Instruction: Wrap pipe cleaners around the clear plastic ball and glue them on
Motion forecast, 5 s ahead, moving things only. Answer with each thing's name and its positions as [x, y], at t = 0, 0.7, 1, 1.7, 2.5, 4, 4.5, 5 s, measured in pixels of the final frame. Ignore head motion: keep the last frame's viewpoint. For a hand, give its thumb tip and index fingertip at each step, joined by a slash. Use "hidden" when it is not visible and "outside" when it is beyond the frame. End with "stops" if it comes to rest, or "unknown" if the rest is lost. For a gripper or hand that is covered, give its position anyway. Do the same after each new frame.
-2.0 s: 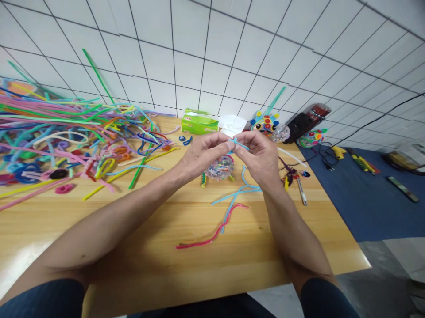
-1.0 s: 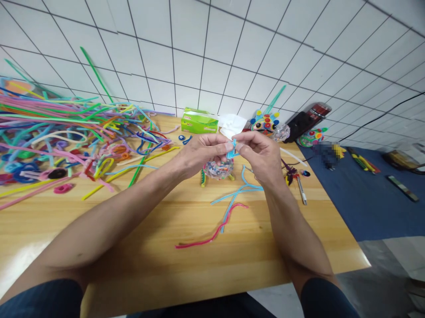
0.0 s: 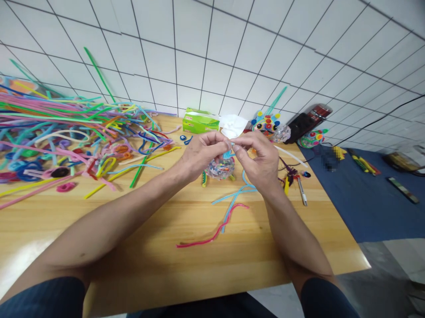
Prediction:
light blue pipe cleaner triangle: [229, 150] [236, 144] [241, 145] [241, 145] [239, 142] [250, 145] [268, 195] [256, 220]
left hand: [235, 148]/[226, 150] [234, 146]/[233, 151] [243, 145]/[235, 149] [245, 145]/[235, 149] [244, 145]/[232, 146] [251, 145]/[234, 151] [275, 209]/[252, 196] [268, 248]/[241, 226]
right hand: [232, 144]/[228, 147] [234, 142]/[237, 144] [233, 143]/[236, 145] [232, 143]/[238, 145] [230, 143]/[235, 149] [240, 151]/[249, 162] [250, 198]/[250, 204] [253, 230]/[251, 215]

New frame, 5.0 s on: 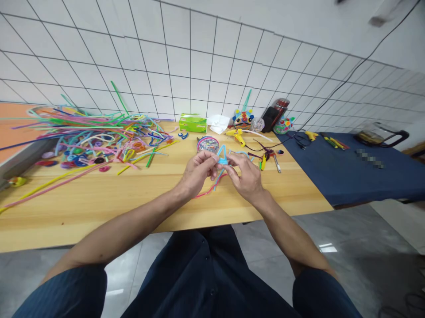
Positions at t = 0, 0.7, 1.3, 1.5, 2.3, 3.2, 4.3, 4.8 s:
light blue pipe cleaner triangle: [222, 155] [238, 150] [235, 153] [229, 157] [208, 162] [209, 162] [206, 161] [204, 159]
yellow hot glue gun: [236, 135] [236, 135] [236, 135] [236, 135] [236, 135] [236, 135] hidden [223, 159]
left hand: [224, 158]/[215, 161] [241, 151]/[233, 155] [239, 154]/[230, 161] [230, 157]/[223, 166] [208, 162]/[204, 169] [207, 164]/[207, 169] [204, 163]/[202, 166] [202, 159]/[201, 165]
right hand: [224, 166]/[222, 156] [239, 157]/[232, 157] [236, 162]/[233, 161] [229, 166]/[226, 166] [204, 163]/[210, 166] [204, 165]/[213, 174] unknown

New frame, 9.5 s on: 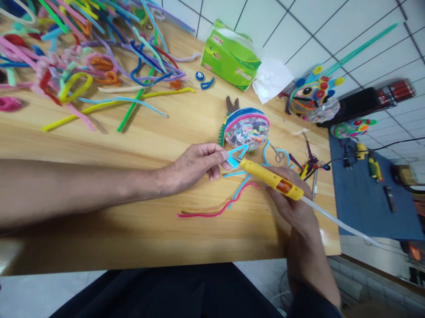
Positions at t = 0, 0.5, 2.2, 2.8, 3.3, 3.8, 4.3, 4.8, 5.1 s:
light blue pipe cleaner triangle: [236, 157] [236, 157] [238, 162] [241, 163] [228, 179] [231, 181] [235, 184] stops
yellow hot glue gun: [271, 179] [274, 179] [289, 121] stops
long light blue pipe cleaner: [238, 174] [238, 174] [238, 174] [249, 175] [311, 179] [366, 237] [300, 194] [267, 186] [287, 209]
left hand: [229, 155]/[226, 164] [231, 156]/[225, 165] [234, 163]/[226, 168] [236, 162]/[224, 168] [224, 175]/[214, 177] [295, 203]/[270, 204] [234, 176]/[212, 180] unknown
right hand: [265, 184]/[262, 168] [265, 182]/[263, 168] [281, 132]/[284, 127] [246, 169]/[241, 171] [295, 168]/[288, 169] [306, 196]/[294, 194] [312, 181]/[298, 180] [311, 190]/[302, 194] [310, 219]/[303, 219]

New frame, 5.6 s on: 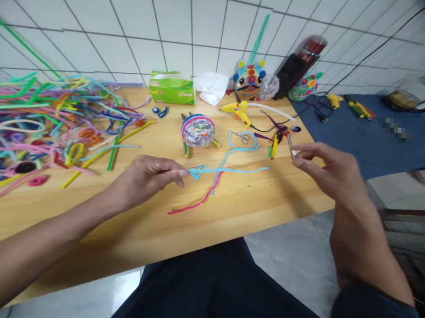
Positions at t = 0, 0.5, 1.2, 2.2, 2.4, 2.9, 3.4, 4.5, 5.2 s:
light blue pipe cleaner triangle: [196, 173] [197, 173] [197, 173] [187, 156] [188, 157] [191, 160] [191, 161] [193, 164] [191, 170]
long light blue pipe cleaner: [227, 170] [195, 168] [237, 180] [189, 155] [182, 156] [188, 159] [191, 161] [192, 166] [191, 169]
left hand: [188, 174]/[183, 184] [202, 176]/[196, 183] [192, 177]/[191, 174] [186, 165]/[182, 165] [186, 165]/[183, 166] [189, 167]/[185, 168] [188, 170]/[185, 169] [196, 175]/[192, 172] [177, 148]/[173, 158]
right hand: [285, 161]/[284, 153] [208, 174]/[204, 176] [211, 168]/[212, 171] [202, 156]/[193, 159] [199, 159]/[194, 161] [201, 161]/[199, 162] [202, 164]/[199, 159] [200, 168]/[205, 171] [197, 173]/[202, 175]

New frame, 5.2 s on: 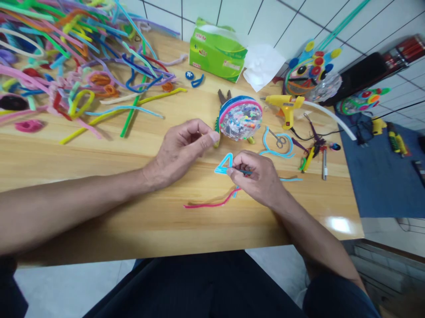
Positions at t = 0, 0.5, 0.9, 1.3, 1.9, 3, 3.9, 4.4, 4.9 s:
left hand: [224, 136]/[210, 146] [233, 176]/[224, 171] [227, 168]/[219, 169] [226, 169]/[219, 168] [228, 167]/[219, 166] [231, 166]/[221, 168] [231, 169]/[223, 167] [231, 167]/[218, 169] [230, 170]/[221, 169]

